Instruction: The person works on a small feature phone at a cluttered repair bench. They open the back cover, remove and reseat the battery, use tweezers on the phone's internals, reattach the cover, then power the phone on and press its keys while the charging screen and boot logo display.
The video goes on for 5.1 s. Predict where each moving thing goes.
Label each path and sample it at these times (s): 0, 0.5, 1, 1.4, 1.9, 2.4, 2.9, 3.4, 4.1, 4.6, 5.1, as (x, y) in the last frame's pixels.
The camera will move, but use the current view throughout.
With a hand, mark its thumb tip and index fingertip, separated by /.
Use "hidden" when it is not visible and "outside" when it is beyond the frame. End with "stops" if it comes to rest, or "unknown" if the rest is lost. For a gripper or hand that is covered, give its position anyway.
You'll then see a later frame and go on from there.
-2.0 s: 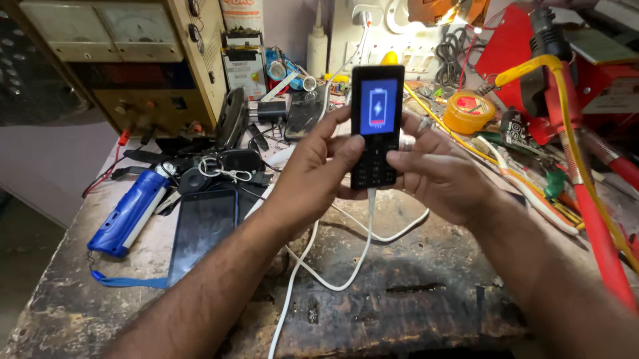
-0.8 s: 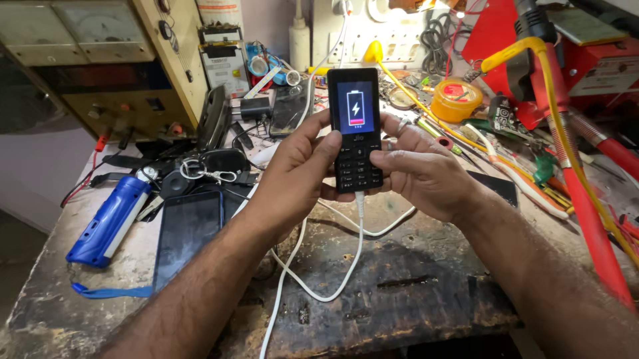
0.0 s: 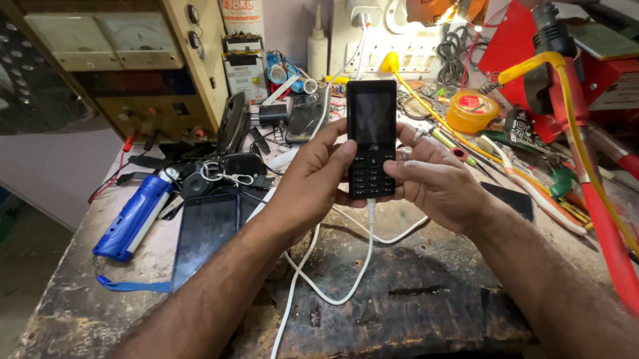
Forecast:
black Jio feature phone: (371, 140) (372, 139) (371, 143) (349, 163) (366, 144) (364, 149) (362, 151) stops
left hand: (352, 145)/(366, 125) (352, 145)/(365, 121) (358, 145)/(365, 124) (340, 131)/(343, 144) (368, 175)/(361, 120) (370, 178)/(364, 120) (368, 179)/(363, 123) (370, 179)/(365, 125) (367, 180)/(363, 127) (368, 179)/(364, 132) (369, 179)/(365, 133)
right hand: (392, 165)/(373, 127) (393, 165)/(375, 127) (387, 171)/(365, 139) (367, 190)/(348, 153) (384, 173)/(367, 136) (382, 176)/(364, 144) stops

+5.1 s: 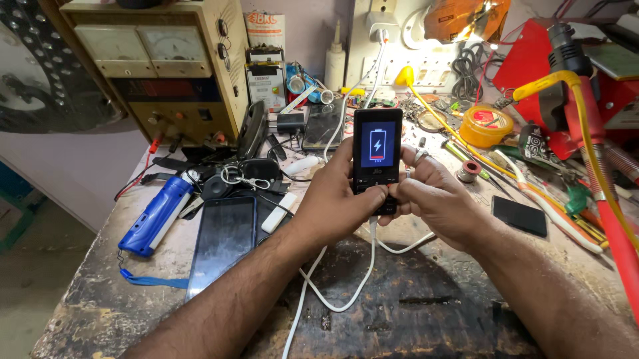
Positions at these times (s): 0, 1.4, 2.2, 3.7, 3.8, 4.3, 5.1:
black Jio feature phone: (376, 163) (377, 162) (379, 162) (396, 189) (395, 195) (393, 200) (392, 199)
white charging cable: (362, 289) (362, 289) (364, 290) (457, 335) (465, 337) (461, 347) (458, 344)
key bunch with black fob and metal clip: (235, 178) (235, 178) (235, 178) (257, 174) (259, 175) (202, 97) (187, 215)
left hand: (384, 188)/(382, 142) (384, 188)/(384, 145) (382, 180)/(381, 148) (255, 174)/(254, 151) (258, 177)/(255, 157) (200, 69)/(187, 62) (211, 165)/(189, 162)
right hand: (395, 184)/(377, 155) (397, 184)/(379, 155) (400, 179)/(380, 157) (379, 215)/(398, 177) (385, 220)/(407, 178) (380, 225)/(408, 189) (379, 222)/(406, 188)

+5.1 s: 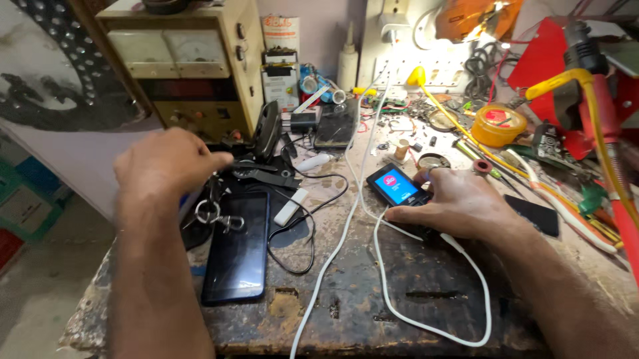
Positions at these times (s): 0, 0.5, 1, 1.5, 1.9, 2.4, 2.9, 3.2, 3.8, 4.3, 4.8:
black Jio feature phone: (405, 197) (404, 198) (404, 197) (413, 176) (395, 167) (345, 129) (346, 127) (344, 127) (342, 126) (340, 124) (367, 119)
white charging cable: (471, 344) (467, 344) (467, 344) (436, 338) (425, 327) (391, 298) (393, 299) (394, 300) (383, 304) (383, 300) (398, 280)
left hand: (229, 163)/(209, 160) (309, 191)/(306, 178) (316, 185)/(318, 181) (358, 161)/(353, 159) (386, 169)/(398, 187) (322, 121)/(347, 127) (351, 136)/(353, 122) (348, 135)/(353, 122) (345, 132)/(347, 123) (346, 131)/(348, 120) (375, 142)/(372, 111)
right hand: (392, 220)/(420, 187) (390, 220)/(418, 187) (389, 222)/(418, 187) (392, 187)/(425, 159) (382, 188)/(405, 148) (455, 128)/(446, 124) (511, 152)/(514, 143) (492, 173)/(491, 154) (505, 141)/(498, 130) (479, 124)/(488, 123) (450, 129)/(457, 123)

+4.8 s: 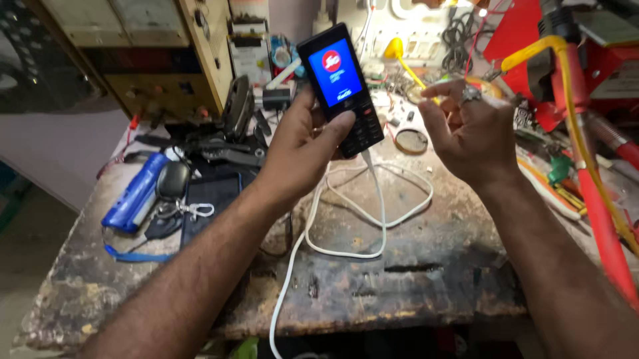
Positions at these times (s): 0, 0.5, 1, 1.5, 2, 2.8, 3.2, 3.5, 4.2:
black Jio feature phone: (341, 92) (333, 88) (349, 98) (330, 105) (348, 119) (344, 116) (348, 118) (349, 118) (364, 112)
white charging cable: (375, 255) (375, 248) (370, 263) (360, 267) (354, 287) (353, 289) (356, 291) (358, 292) (374, 272)
flat black rectangular phone part: (509, 183) (509, 183) (509, 183) (509, 183) (502, 183) (630, 187) hidden hidden hidden
left hand: (350, 116)/(346, 83) (342, 110)/(338, 78) (352, 121)/(346, 81) (328, 113)/(326, 81) (346, 124)/(348, 108) (344, 122)/(348, 106) (347, 123)/(351, 109) (349, 123)/(351, 108) (362, 137)/(355, 91)
right hand: (426, 102)/(433, 96) (423, 99)/(430, 94) (425, 97)/(426, 94) (373, 142)/(379, 126) (491, 196)/(494, 169) (630, 190)/outside (618, 197)/(633, 197) (625, 189)/(638, 192) (357, 178)/(372, 94)

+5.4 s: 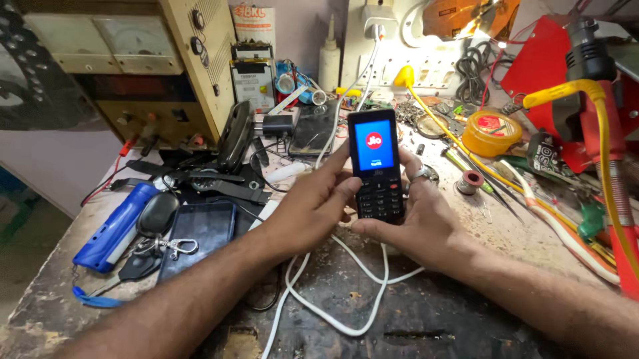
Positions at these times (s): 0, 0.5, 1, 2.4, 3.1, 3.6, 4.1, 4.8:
black Jio feature phone: (376, 168) (375, 172) (381, 173) (383, 174) (386, 174) stops
white charging cable: (365, 328) (360, 329) (365, 331) (365, 336) (365, 341) (365, 344) (368, 337) (363, 348)
left hand: (355, 184)/(356, 134) (355, 184)/(365, 148) (360, 190)/(365, 146) (358, 197)/(361, 136) (362, 201)/(361, 143) (366, 201)/(371, 156) (366, 196)/(377, 145) (373, 204)/(392, 174)
right hand: (359, 227)/(390, 149) (355, 230)/(379, 158) (358, 231)/(375, 174) (358, 238)/(369, 192) (359, 237)/(366, 200) (360, 241)/(368, 199) (362, 236)/(368, 187) (373, 239)/(383, 174)

